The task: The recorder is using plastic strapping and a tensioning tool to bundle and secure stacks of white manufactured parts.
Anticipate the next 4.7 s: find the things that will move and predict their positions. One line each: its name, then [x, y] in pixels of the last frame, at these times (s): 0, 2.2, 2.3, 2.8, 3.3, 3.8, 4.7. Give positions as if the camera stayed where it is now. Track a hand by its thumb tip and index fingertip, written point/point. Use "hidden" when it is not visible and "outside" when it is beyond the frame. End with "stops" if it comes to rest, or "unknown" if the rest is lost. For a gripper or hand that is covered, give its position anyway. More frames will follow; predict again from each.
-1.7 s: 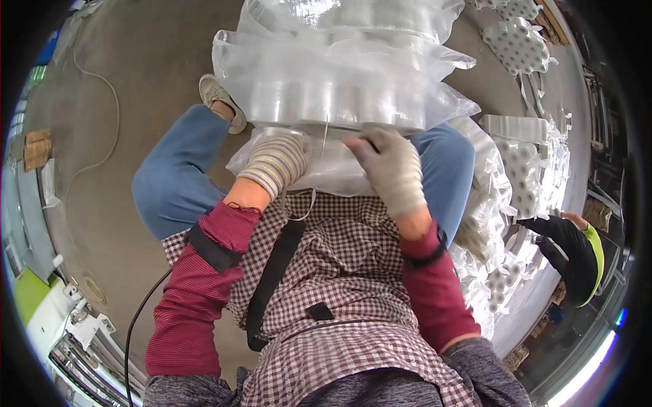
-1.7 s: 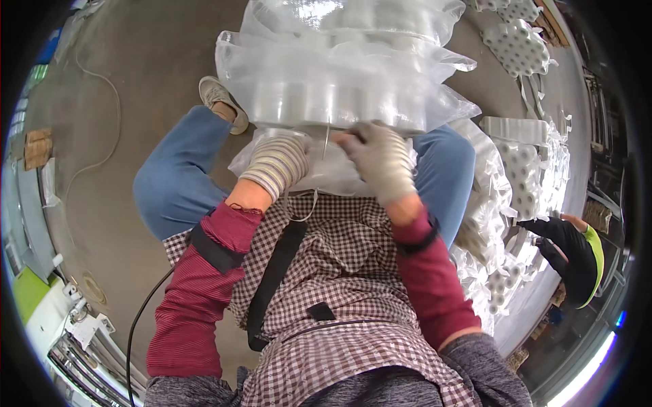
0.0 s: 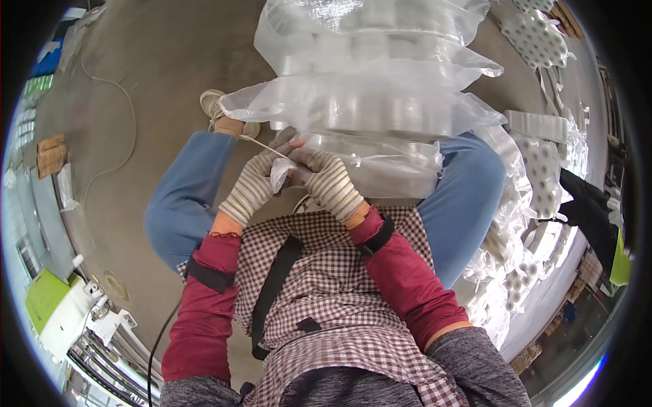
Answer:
clear plastic bag of film rolls: [367, 166] [360, 164] [350, 162] [350, 164] [368, 168] [368, 155] [342, 160]
white plastic tie strip: [263, 146] [373, 197] [381, 195] [370, 184] [326, 167] [266, 146] [322, 112]
long metal sewing needle: hidden hidden [381, 146] [404, 158] hidden hidden hidden
left hand: [299, 172]/[301, 140] [286, 134]/[286, 147] [286, 135]/[286, 149] [288, 139]/[289, 148] [313, 157]/[310, 165] [315, 186]/[310, 174] [279, 129]/[287, 140]
right hand: [289, 170]/[288, 159] [430, 202]/[425, 197] [370, 158]/[361, 160] [383, 180]/[398, 179] [249, 197]/[251, 192] [272, 200]/[268, 193] [339, 172]/[333, 164]

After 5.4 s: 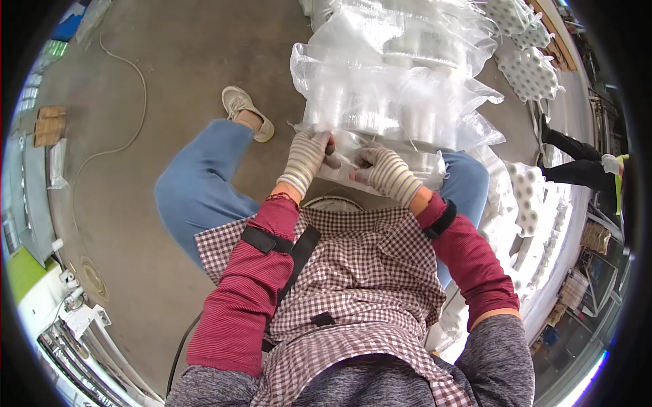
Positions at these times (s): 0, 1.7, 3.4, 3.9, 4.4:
clear plastic bag of film rolls: [379, 155] [384, 171] [360, 173] [364, 163] [379, 165]
white plastic tie strip: [346, 161] [287, 196] [287, 148] [336, 132] [357, 143]
left hand: [330, 128]/[331, 141] [347, 179]/[332, 183] [337, 184]/[332, 175] [316, 149]/[318, 154] [333, 164]/[334, 157]
right hand: [352, 173]/[355, 169] [252, 257]/[242, 246] [344, 167]/[342, 162] [367, 131]/[365, 140] [381, 137]/[374, 144]

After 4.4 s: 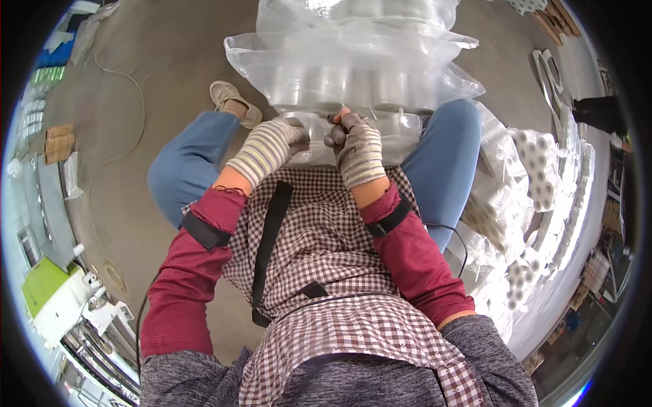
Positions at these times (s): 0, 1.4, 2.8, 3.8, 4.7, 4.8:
white plastic tie strip: [320, 117] [371, 102] [277, 186] [293, 131] [281, 142] [291, 138]
left hand: [302, 141]/[303, 134] [300, 138]/[300, 135] [281, 135]/[286, 129] [287, 123]/[288, 127] [258, 150]/[256, 136] [249, 150]/[251, 127]
right hand: [346, 107]/[339, 115] [307, 149]/[307, 138] [292, 142]/[300, 135] [306, 139]/[305, 134] [304, 145]/[303, 135] [330, 146]/[334, 129]

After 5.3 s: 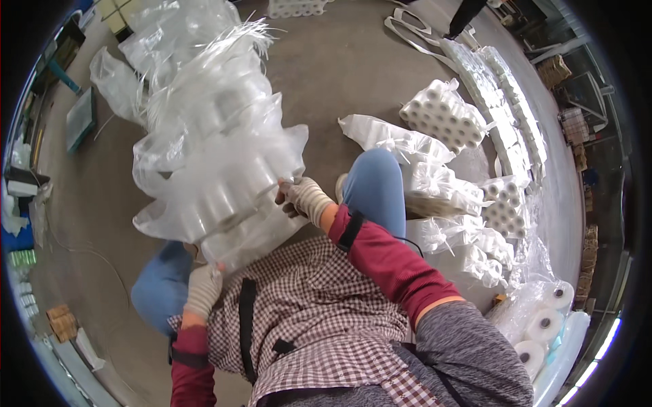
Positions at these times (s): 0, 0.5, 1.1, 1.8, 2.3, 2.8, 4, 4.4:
clear plastic bag of film rolls: [250, 236] [310, 180] [353, 93] [351, 81] [356, 74] stops
white plastic tie strip: hidden hidden hidden hidden hidden hidden [312, 63] [313, 81]
left hand: [222, 266]/[219, 273] [287, 222]/[291, 246] [360, 112]/[363, 130] [308, 197]/[317, 188] [258, 211]/[253, 202] [194, 90]/[196, 90] [167, 77]/[165, 67] [190, 55]/[187, 48]
right hand: [281, 180]/[284, 196] [344, 119]/[343, 137] [415, 56]/[410, 64] [405, 56]/[404, 65] [395, 54]/[403, 48] [387, 270]/[386, 271] [406, 50]/[400, 47] [479, 157]/[479, 152]

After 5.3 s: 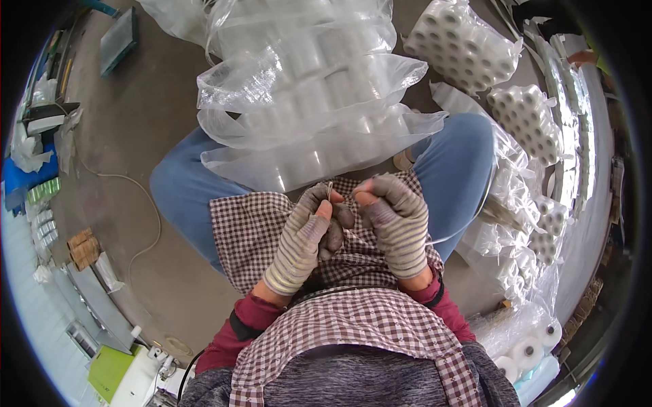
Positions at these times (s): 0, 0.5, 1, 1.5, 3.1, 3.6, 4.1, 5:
white plastic tie strip: [453, 234] [442, 220] [434, 209] [439, 214] [393, 211] [395, 197] [365, 176] [448, 151]
long metal sewing needle: [330, 190] [339, 187] [346, 194] [339, 232] [432, 124] [441, 128] [429, 138] hidden
left hand: [328, 204]/[342, 200] [334, 202]/[340, 197] [338, 211]/[343, 208] [286, 185]/[284, 180] [238, 191]/[243, 171] [226, 178]/[223, 166] [217, 165]/[212, 154] [308, 188]/[311, 165]
right hand: [363, 197]/[361, 191] [349, 196]/[351, 198] [349, 200]/[349, 198] [347, 206]/[343, 204] [423, 140]/[416, 149] [427, 155]/[429, 146] [413, 151]/[410, 158] [370, 174]/[361, 148]

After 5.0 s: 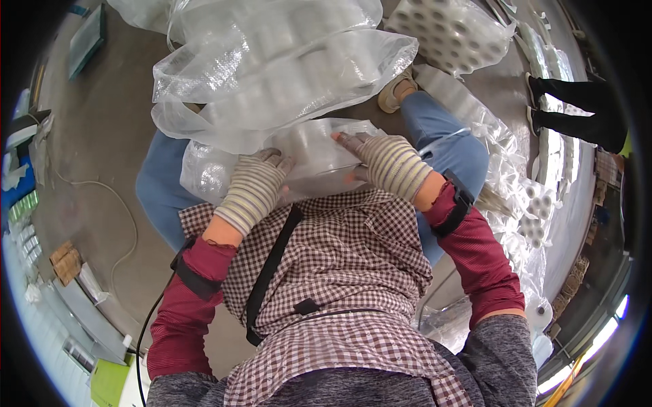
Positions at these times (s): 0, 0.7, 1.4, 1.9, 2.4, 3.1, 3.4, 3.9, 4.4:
clear plastic bag of film rolls: [295, 161] [297, 153] [281, 151] [287, 146] [292, 141] [286, 144] stops
white plastic tie strip: [443, 139] [418, 121] [453, 142] [432, 123] [433, 144] [420, 176] [396, 154] [377, 176] [327, 199]
long metal sewing needle: hidden hidden hidden [405, 122] [402, 136] [344, 173] [349, 177] [350, 127] [362, 128]
left hand: [286, 184]/[287, 158] [291, 152]/[285, 145] [333, 152]/[337, 139] [363, 158]/[366, 136] [353, 171]/[365, 138] [350, 138]/[354, 132] [350, 144]/[358, 138] [348, 162]/[361, 150] [354, 164]/[360, 148]
right hand: [355, 166]/[344, 138] [337, 157]/[339, 146] [385, 169]/[384, 153] [398, 142]/[383, 136] [379, 156]/[372, 165] [342, 188]/[335, 188] [345, 182]/[348, 183] [384, 139]/[387, 136] [363, 109]/[362, 109]

